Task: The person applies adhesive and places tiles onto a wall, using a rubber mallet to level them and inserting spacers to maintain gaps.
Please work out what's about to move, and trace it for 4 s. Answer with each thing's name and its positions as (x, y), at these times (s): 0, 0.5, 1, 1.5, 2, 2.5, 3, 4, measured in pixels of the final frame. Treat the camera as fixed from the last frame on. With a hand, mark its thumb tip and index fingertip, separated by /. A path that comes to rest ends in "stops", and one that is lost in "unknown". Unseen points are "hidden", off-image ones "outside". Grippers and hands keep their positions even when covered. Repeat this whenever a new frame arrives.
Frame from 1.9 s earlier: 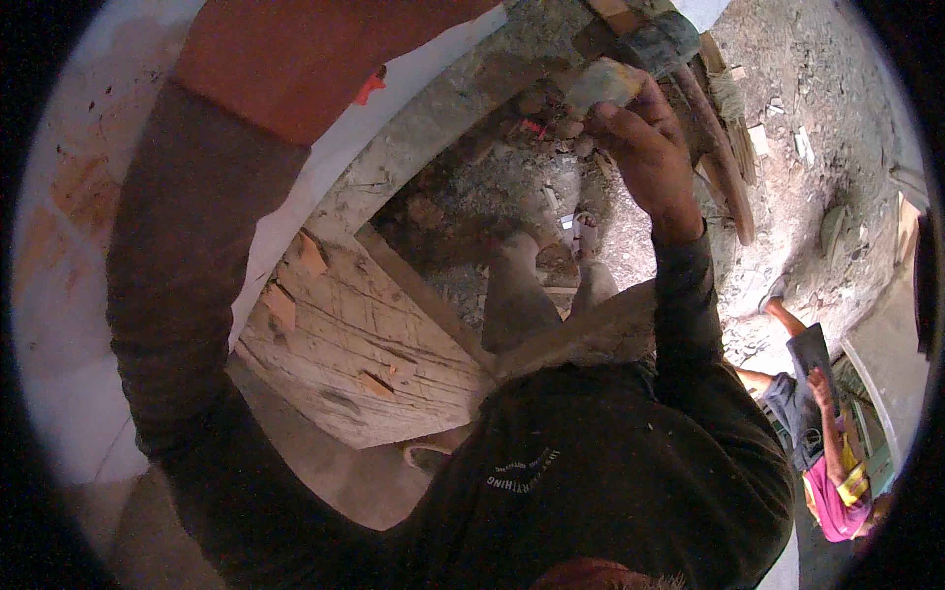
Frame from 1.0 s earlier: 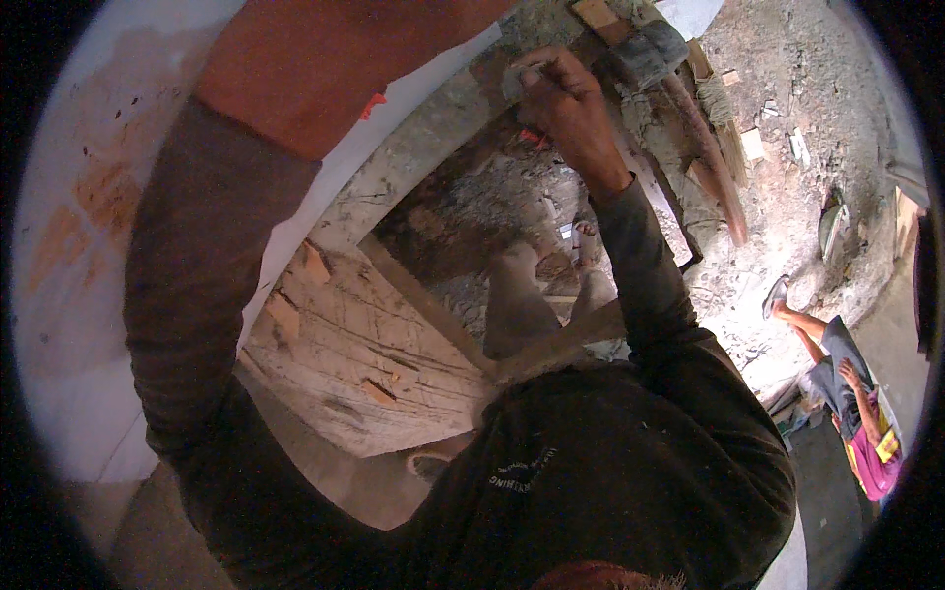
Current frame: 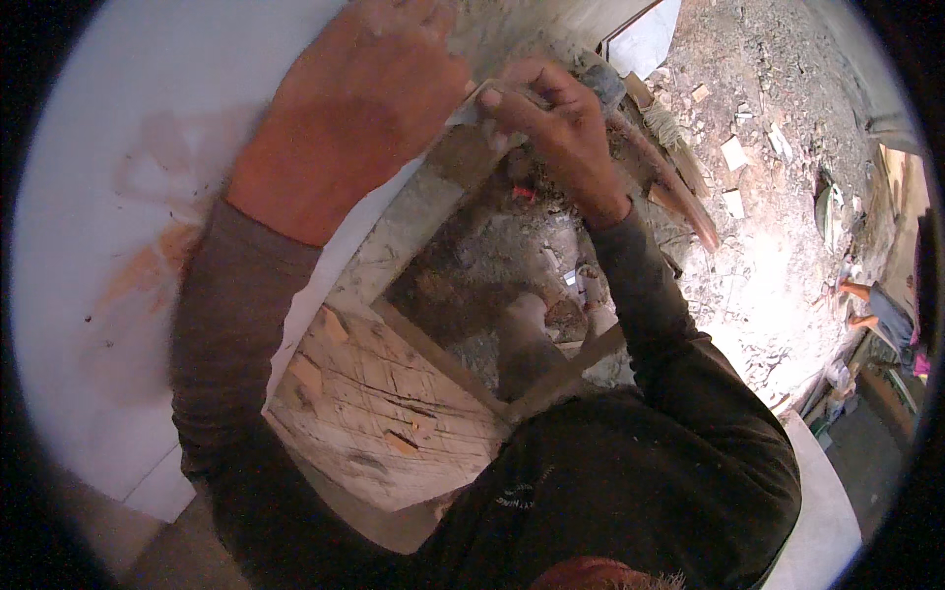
small grey tile shard: (475, 97) (470, 103) (465, 103) (491, 84) (481, 86) (473, 107) (468, 120) hidden
left hand: (426, 84)/(419, 68) (455, 82)/(446, 62) (438, 106)/(420, 80) (470, 101)/(441, 69) (449, 64)/(439, 52) (429, 70)/(445, 58) (427, 50)/(447, 39) (409, 56)/(409, 43)
right hand: (492, 99)/(495, 91) (494, 77)/(468, 75) (468, 60)/(460, 73) (497, 40)/(500, 58) (491, 55)/(483, 32) (476, 64)/(480, 36) (482, 127)/(485, 119) (440, 150)/(462, 135)

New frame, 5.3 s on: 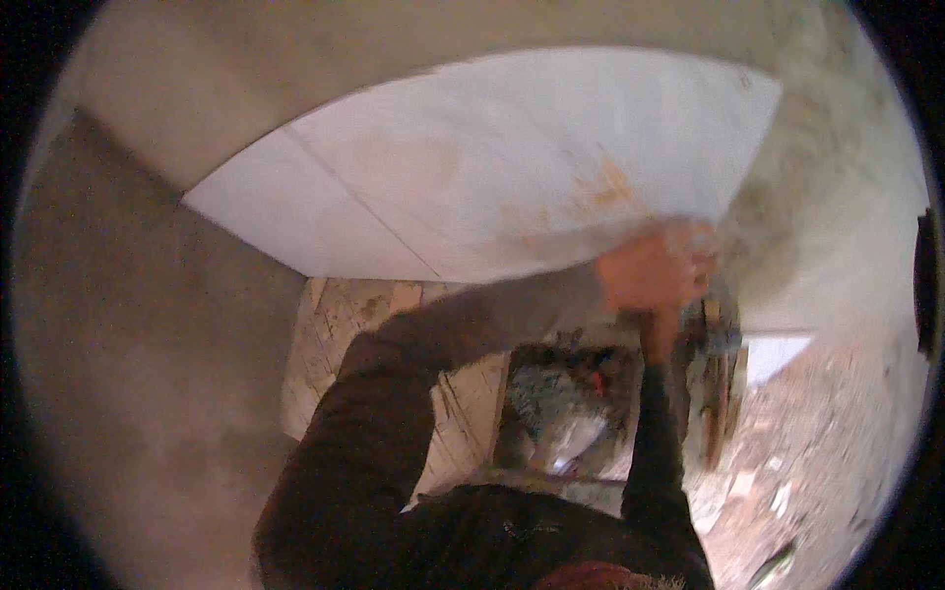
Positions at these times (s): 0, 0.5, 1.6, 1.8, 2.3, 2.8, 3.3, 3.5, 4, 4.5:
large white wall tile with a hole: (539, 155) (566, 165) (584, 154) (597, 169) (564, 180) (566, 208) (575, 209) (599, 212) (552, 196) (547, 219)
left hand: (683, 283)/(690, 273) (404, 239)/(337, 205) (407, 227)/(363, 192) (395, 251)/(378, 237) (458, 281)/(469, 273) (497, 274)/(490, 267) (496, 271)/(489, 264) (500, 255)/(503, 255) (457, 279)/(466, 271) (451, 281)/(458, 274)
right hand: (650, 294)/(655, 291) (718, 238)/(728, 234) (731, 216)/(736, 230) (736, 221)/(742, 226) (534, 327)/(534, 327) (454, 399)/(444, 384) (355, 410)/(344, 387) (411, 408)/(392, 390) (438, 409)/(439, 399) (491, 301)/(497, 287)

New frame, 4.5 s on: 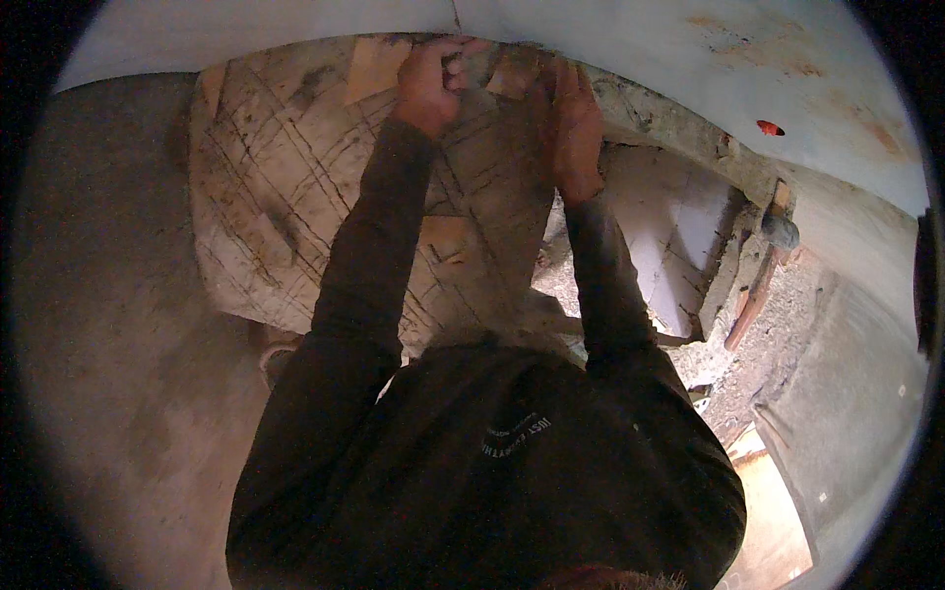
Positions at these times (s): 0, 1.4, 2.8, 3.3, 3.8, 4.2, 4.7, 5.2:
large white wall tile with a hole: (738, 37) outside outside outside (759, 7) (764, 10) (756, 28) (758, 29)
left hand: (453, 46)/(464, 36) (451, 59)/(465, 45) (474, 62)/(481, 47) (483, 58)/(490, 49) (457, 57)/(474, 42) stops
right hand: (534, 89)/(547, 69) (537, 83)/(546, 64) (561, 91)/(558, 75) (563, 79)/(564, 69) (556, 78)/(559, 83) (538, 63)/(553, 68) (520, 59)/(547, 65) (533, 64)/(553, 63)

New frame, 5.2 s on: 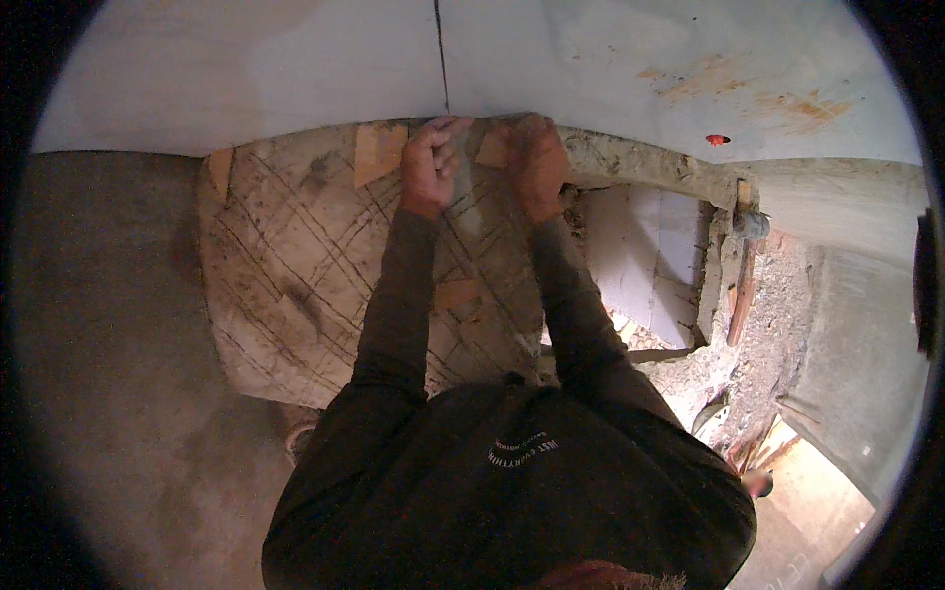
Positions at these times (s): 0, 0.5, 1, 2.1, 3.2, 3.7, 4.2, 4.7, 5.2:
rubber mallet with wooden handle: (747, 254) (747, 254) (750, 250) (902, 222) (896, 252) (896, 213) (787, 211) (649, 205) (625, 169)
large white wall tile with a hole: (687, 52) (684, 32) outside outside outside outside outside outside (656, 26)
right hand: (506, 132)/(523, 128) (516, 140)/(531, 129) (732, 274)/(751, 269) (883, 234)/(864, 219) (865, 267)/(857, 239) (866, 280)/(849, 236) (766, 257)/(763, 228) (687, 230)/(695, 217) (677, 201)/(680, 186)

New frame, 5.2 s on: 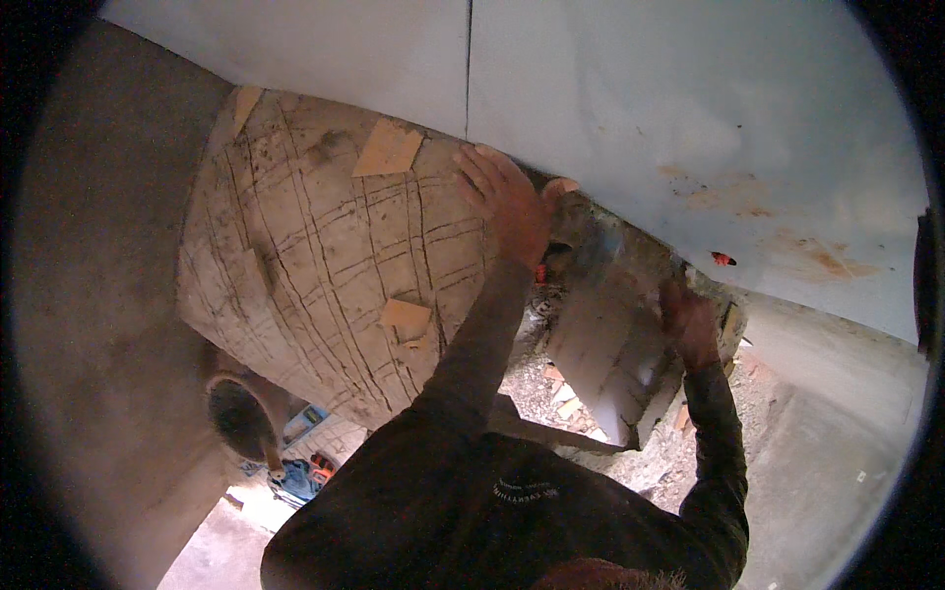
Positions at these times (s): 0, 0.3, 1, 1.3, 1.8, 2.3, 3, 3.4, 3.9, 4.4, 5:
rubber mallet with wooden handle: (620, 258) (622, 249) (604, 279) (665, 341) (742, 372) (743, 372) (704, 386) (702, 381) (706, 383) (709, 395) (709, 395)
large white wall tile with a hole: (709, 125) (724, 113) (710, 96) (759, 128) (759, 128) (759, 128) (759, 128) (759, 128) (759, 128) (759, 128) (745, 110)
left hand: (571, 179)/(483, 147) (571, 181)/(483, 149) (564, 198)/(480, 167) (572, 186)/(505, 138) unknown
right hand: (660, 306)/(669, 293) (661, 296)/(668, 279) (630, 325)/(646, 304) (658, 390)/(668, 363) (724, 412)/(718, 410) (726, 409)/(717, 402) (688, 423)/(699, 421) (690, 409)/(700, 416) (691, 412)/(711, 415) (860, 370)/(878, 358) unknown

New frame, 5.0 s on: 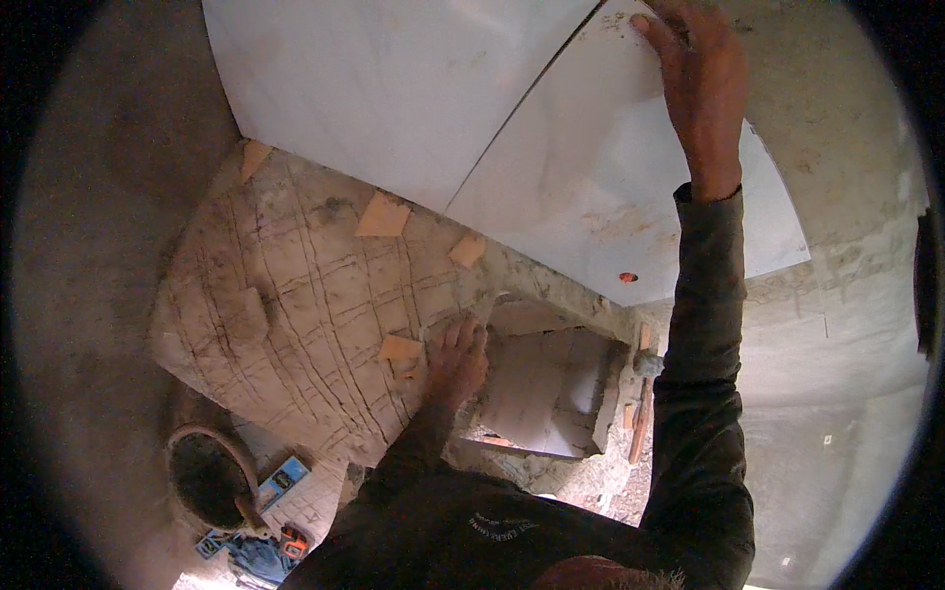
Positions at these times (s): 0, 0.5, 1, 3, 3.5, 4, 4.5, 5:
large white wall tile with a hole: (620, 162) (624, 161) (633, 153) (569, 144) (610, 155) (607, 157) (594, 160) (587, 153)
left hand: (482, 355)/(481, 329) (479, 354)/(479, 324) (472, 347)/(476, 325) (463, 352)/(463, 325) (478, 347)/(478, 322) stops
right hand: (652, 22)/(677, 18) (632, 13)/(662, 15) (600, 3)/(609, 2) (812, 310)/(808, 305) (789, 250)/(781, 257) stops

